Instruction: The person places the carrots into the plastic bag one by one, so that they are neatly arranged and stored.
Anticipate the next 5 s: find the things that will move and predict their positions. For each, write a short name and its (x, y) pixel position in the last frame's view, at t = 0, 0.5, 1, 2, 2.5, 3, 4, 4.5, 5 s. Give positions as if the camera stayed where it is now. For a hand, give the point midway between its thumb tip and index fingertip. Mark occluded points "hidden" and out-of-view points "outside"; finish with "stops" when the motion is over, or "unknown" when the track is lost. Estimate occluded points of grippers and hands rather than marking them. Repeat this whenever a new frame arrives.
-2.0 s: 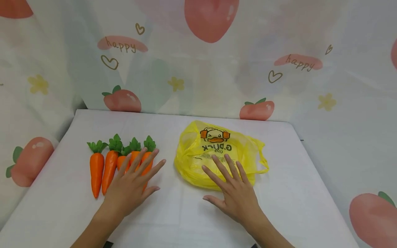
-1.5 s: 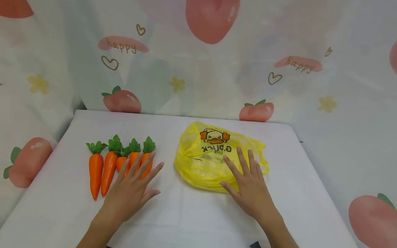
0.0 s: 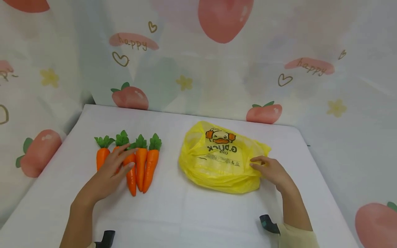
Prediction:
orange toy carrot with green leaves: (102, 162) (102, 162) (102, 162) (98, 160) (111, 149) (143, 142) (198, 144) (213, 149) (219, 157)
left hand: (144, 157) (119, 145) (111, 152) (112, 158) (123, 148) (152, 141) (206, 146) (222, 152) (229, 159)
right hand: (257, 163) (259, 160) (260, 160) (256, 154) stops

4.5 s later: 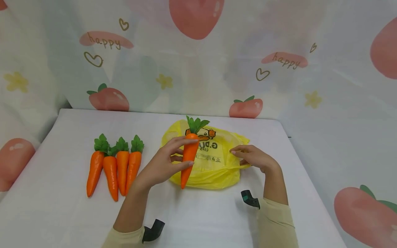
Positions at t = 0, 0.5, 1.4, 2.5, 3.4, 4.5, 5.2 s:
orange toy carrot with green leaves: (190, 152) (198, 158) (207, 158) (212, 153) (215, 153) stops
left hand: (203, 152) (211, 158) (220, 156) (222, 148) stops

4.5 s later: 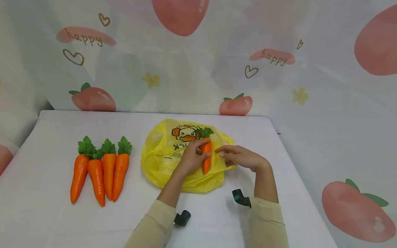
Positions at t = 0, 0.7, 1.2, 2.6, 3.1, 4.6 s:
left hand: (217, 146) (214, 148) (211, 148) (195, 161) (173, 170) (101, 164)

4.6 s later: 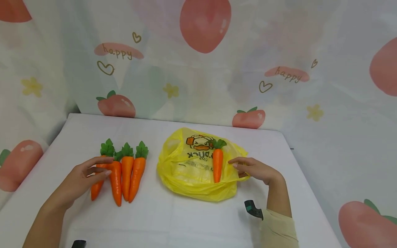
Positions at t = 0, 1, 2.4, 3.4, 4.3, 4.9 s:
orange toy carrot with green leaves: (100, 172) (100, 172) (99, 171) (100, 164) (116, 168) (134, 168)
left hand: (120, 165) (109, 162) (112, 168) (115, 162) (129, 167) (147, 168)

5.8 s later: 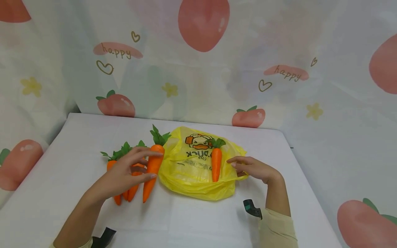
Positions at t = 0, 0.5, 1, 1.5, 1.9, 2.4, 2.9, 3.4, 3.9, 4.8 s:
orange toy carrot with green leaves: (154, 165) (165, 165) (177, 166) (191, 165) (199, 168) (203, 165) (204, 162) (205, 161) stops
left hand: (167, 166) (178, 166) (190, 167) (203, 169) (210, 170) (215, 166) (217, 162) (217, 160) (218, 157) (217, 155)

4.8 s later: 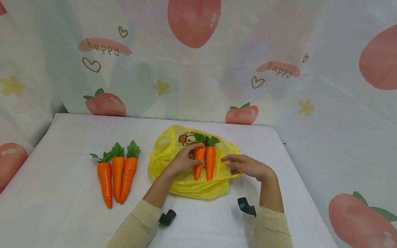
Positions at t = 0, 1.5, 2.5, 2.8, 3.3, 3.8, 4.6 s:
left hand: (211, 153) (212, 154) (212, 154) (212, 154) (211, 154) (208, 153) (199, 156)

